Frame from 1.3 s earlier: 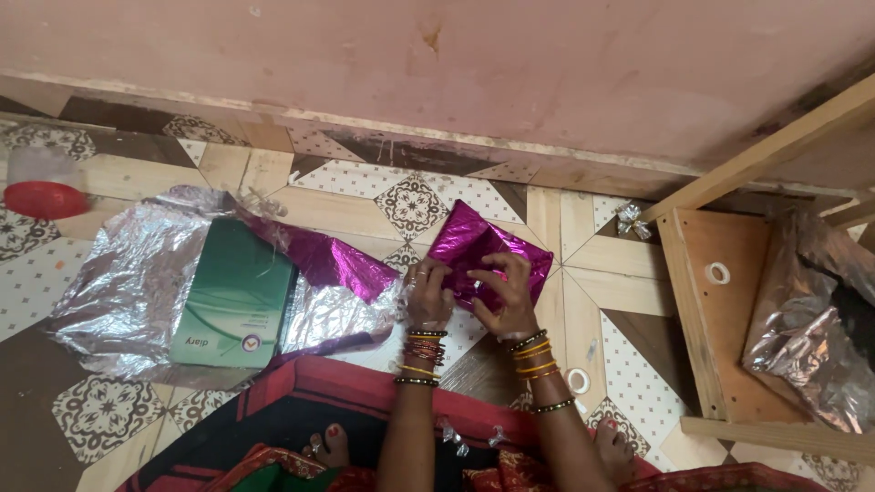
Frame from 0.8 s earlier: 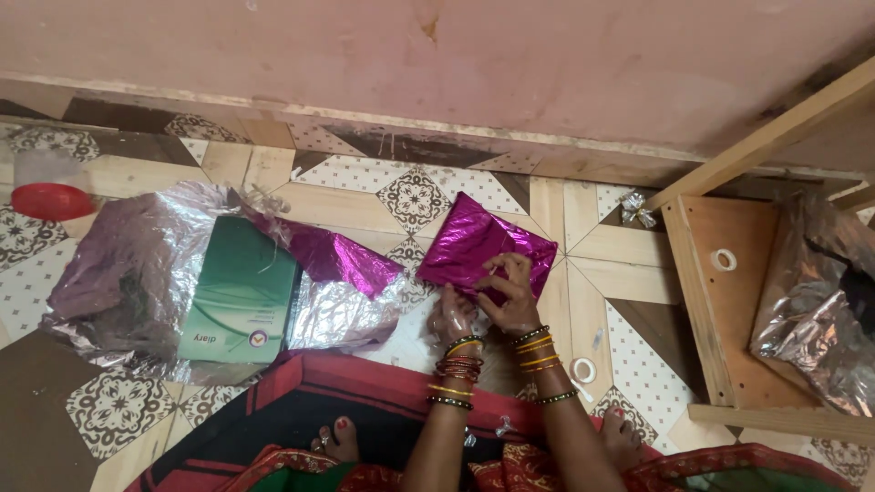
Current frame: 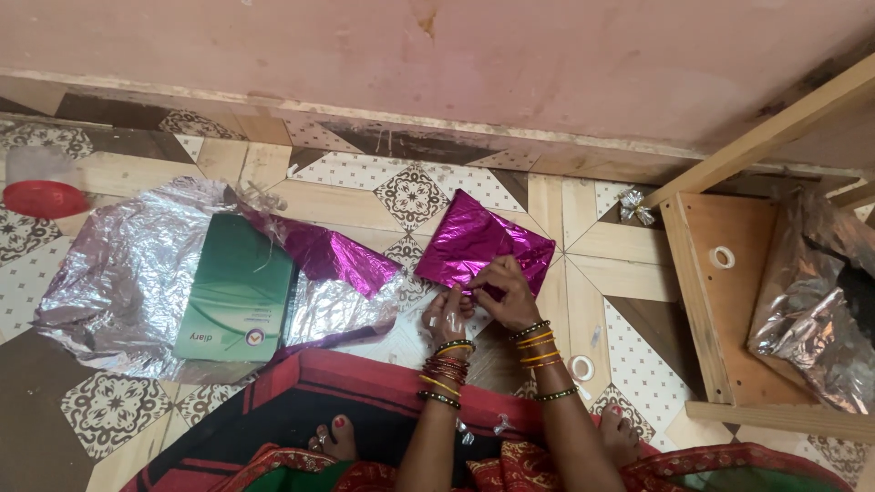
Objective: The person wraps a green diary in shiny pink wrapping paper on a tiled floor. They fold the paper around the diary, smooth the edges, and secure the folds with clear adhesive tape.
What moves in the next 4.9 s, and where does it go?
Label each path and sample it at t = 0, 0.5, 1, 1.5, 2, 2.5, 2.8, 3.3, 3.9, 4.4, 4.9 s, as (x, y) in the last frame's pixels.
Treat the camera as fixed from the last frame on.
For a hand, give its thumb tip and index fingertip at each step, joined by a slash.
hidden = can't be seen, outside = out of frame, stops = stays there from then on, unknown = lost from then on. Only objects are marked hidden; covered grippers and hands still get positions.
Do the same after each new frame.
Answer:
left hand: (456, 287)/(461, 294) (457, 285)/(463, 291) (460, 287)/(465, 293) (458, 290)/(463, 292) (460, 291)/(463, 295) (446, 279)/(448, 282) (457, 283)/(456, 285) (456, 284)/(454, 284) (456, 270)/(437, 280) (458, 273)/(443, 267) (457, 271)/(442, 270)
right hand: (473, 294)/(472, 285) (467, 302)/(473, 285) (473, 294)/(475, 287) (466, 293)/(473, 290) (473, 287)/(479, 287) (468, 269)/(467, 258) (464, 273)/(461, 262) (463, 270)/(465, 268) (470, 280)/(471, 266) (466, 264)/(466, 254) (468, 270)/(472, 266)

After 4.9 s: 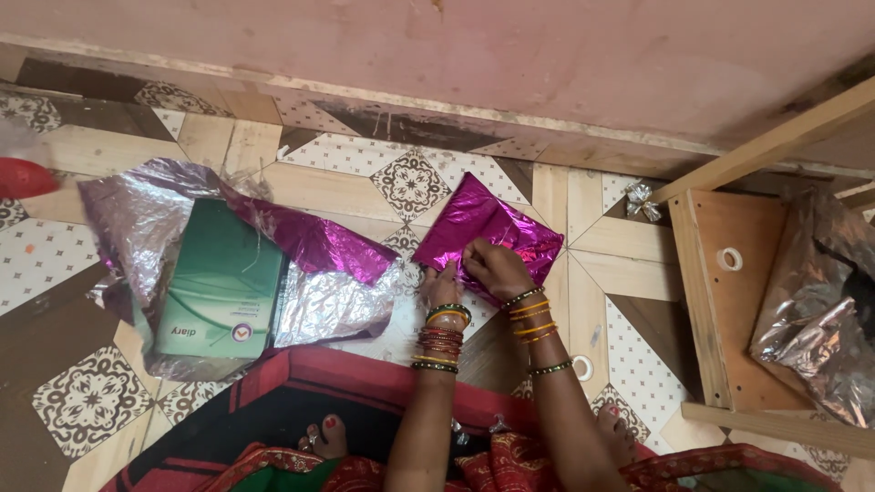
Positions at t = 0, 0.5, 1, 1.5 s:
left hand: (453, 261)/(436, 259) (451, 260)/(440, 259) (454, 256)/(440, 264) (463, 261)/(453, 267)
right hand: (465, 262)/(469, 258) (476, 268)/(480, 264) (473, 265)/(476, 262) (511, 298)/(507, 290)

